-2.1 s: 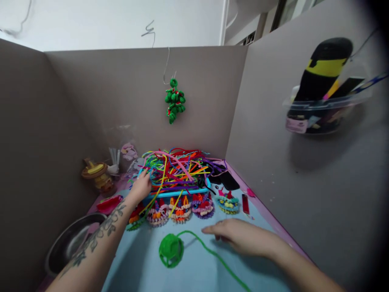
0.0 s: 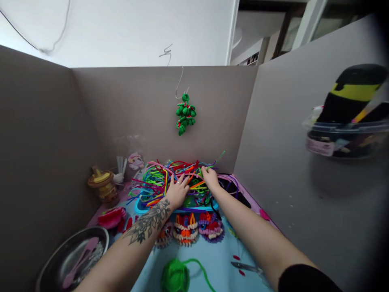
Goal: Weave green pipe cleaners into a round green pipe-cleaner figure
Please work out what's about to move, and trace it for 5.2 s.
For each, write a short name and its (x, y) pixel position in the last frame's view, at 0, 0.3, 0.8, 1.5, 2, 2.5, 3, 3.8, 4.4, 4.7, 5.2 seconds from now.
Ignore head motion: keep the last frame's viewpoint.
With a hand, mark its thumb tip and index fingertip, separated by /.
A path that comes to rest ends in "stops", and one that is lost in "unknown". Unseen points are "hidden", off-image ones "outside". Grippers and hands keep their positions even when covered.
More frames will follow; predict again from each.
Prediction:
lime-green pipe cleaner: hidden hidden (218, 174) (218, 174) (209, 165) (205, 170) (205, 170) (217, 178) (224, 184) (226, 186) (225, 190)
left hand: (188, 193)/(190, 189) (191, 187)/(198, 181) (176, 179)/(185, 172) (197, 190)/(200, 179) (198, 181)/(209, 174) (182, 176)/(194, 168) (176, 174)/(182, 159) (223, 193)/(223, 193) (218, 195)/(217, 194) (218, 197)/(220, 192) (218, 201)/(223, 200)
right hand: (202, 167)/(201, 175) (199, 169)/(199, 174) (229, 152)/(227, 157) (214, 151)/(210, 154) (216, 161)/(213, 159) (230, 175)/(233, 176) (244, 191)/(247, 191) (227, 191)/(226, 195) (230, 192)/(231, 197) (230, 198)/(231, 203) (231, 192)/(230, 198)

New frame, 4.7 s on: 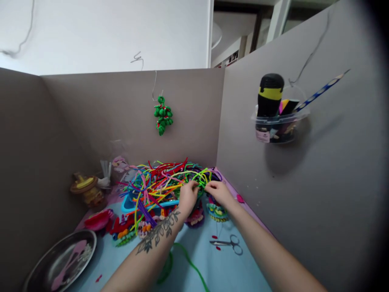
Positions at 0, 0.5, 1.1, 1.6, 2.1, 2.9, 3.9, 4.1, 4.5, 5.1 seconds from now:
lime-green pipe cleaner: (202, 178) (201, 182) (201, 181) (208, 175) (214, 175) (201, 192) (191, 190) (191, 194) (183, 197) (213, 153)
left hand: (198, 189)/(199, 185) (197, 192)/(202, 191) (191, 190)/(195, 188) (191, 193)/(194, 194) (196, 191)/(199, 191) (201, 203)/(201, 215) (163, 203)/(165, 206) (160, 201)/(163, 202) (168, 204)/(172, 204) (137, 195)/(139, 197)
right hand: (206, 188)/(208, 193) (208, 183)/(207, 188) (210, 182)/(209, 179) (229, 164)/(231, 162) (223, 180)/(222, 179) (209, 207)/(210, 187) (185, 192)/(188, 197) (185, 195)/(190, 190) (177, 198)/(182, 205) (207, 149)/(208, 152)

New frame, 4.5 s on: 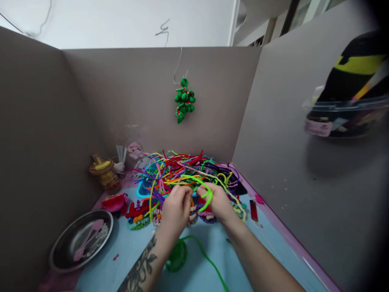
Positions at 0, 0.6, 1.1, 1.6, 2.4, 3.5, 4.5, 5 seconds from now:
bunch of green pipe cleaners: hidden hidden hidden (144, 176) (160, 179) (78, 187) (106, 177) (92, 177)
lime-green pipe cleaner: (204, 189) (246, 142) (160, 163) stops
left hand: (189, 194)/(193, 195) (156, 181)/(157, 183) (143, 179)/(144, 179) (147, 179)/(152, 177) (151, 178)/(161, 174) (81, 186)/(81, 191) (105, 182)/(112, 187) (90, 181)/(102, 189)
right hand: (199, 189)/(203, 197) (241, 138)/(239, 142) (187, 156)/(185, 155) (205, 178)/(207, 180) (180, 181)/(179, 182) (172, 200)/(174, 198) (176, 173)/(173, 176) (155, 142)/(154, 146)

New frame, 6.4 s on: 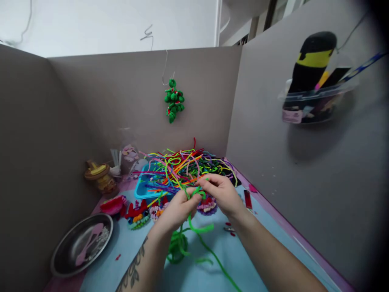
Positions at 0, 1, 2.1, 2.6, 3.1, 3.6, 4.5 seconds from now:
bunch of green pipe cleaners: (193, 199) (189, 189) (176, 187) (167, 194) (174, 215) (179, 200) (233, 156)
left hand: (202, 195)/(198, 204) (196, 185)/(192, 199) (185, 182)/(187, 187) (174, 187)/(178, 190) unknown
right hand: (199, 181)/(198, 186) (200, 188)/(194, 187) (197, 192)/(191, 176) (181, 207)/(182, 210) (181, 221)/(176, 205) (186, 205)/(186, 213) (239, 163)/(234, 168)

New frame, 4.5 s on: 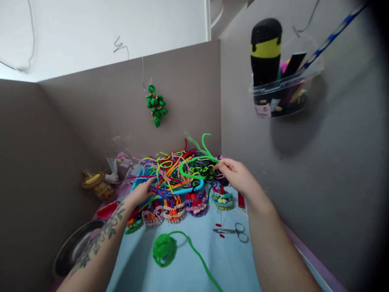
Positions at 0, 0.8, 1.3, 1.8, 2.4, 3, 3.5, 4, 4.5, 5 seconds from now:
round green pipe-cleaner figure: (164, 249) (164, 249) (164, 249) (164, 252) (85, 257) (178, 232) (176, 233) (123, 209) (116, 209) (141, 207)
bunch of green pipe cleaners: (205, 159) (224, 151) (210, 155) (191, 192) (197, 243) stops
pile of multicolored pipe cleaners: (173, 172) (172, 163) (172, 167) stops
left hand: (152, 193)/(156, 180) (178, 168)/(173, 168) (163, 191)/(167, 186) (167, 268)/(159, 234) (87, 275)/(78, 240) (180, 252)/(171, 218) (171, 239)/(171, 221) (120, 216)/(117, 214) (112, 217)/(111, 215) (139, 209)/(142, 200)
right hand: (218, 165)/(216, 170) (235, 156)/(231, 162) (222, 163)/(220, 167) (207, 196)/(213, 203) (209, 235)/(207, 230) (183, 233)/(183, 227) (179, 235)/(178, 231) (156, 270)/(153, 275) (133, 264)/(133, 268) (166, 194)/(164, 197)

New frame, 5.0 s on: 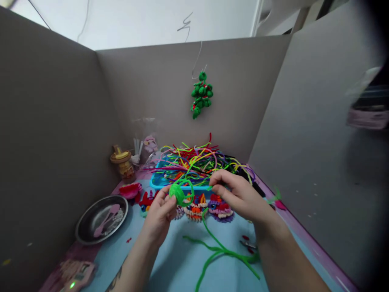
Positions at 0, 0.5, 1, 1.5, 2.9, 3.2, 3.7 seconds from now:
round green pipe-cleaner figure: (179, 193) (198, 172) (201, 171) (208, 166) (205, 165) (203, 168) (205, 169)
left hand: (176, 195)/(175, 187) (195, 171)/(191, 167) (192, 167)/(186, 161) (199, 172)/(193, 164) (199, 172)/(191, 161) (196, 172)/(187, 161) (200, 176)/(191, 160)
right hand: (215, 186)/(212, 189) (212, 176)/(210, 178) (212, 174)/(213, 179) (224, 171)/(219, 170) (218, 168)/(217, 171) stops

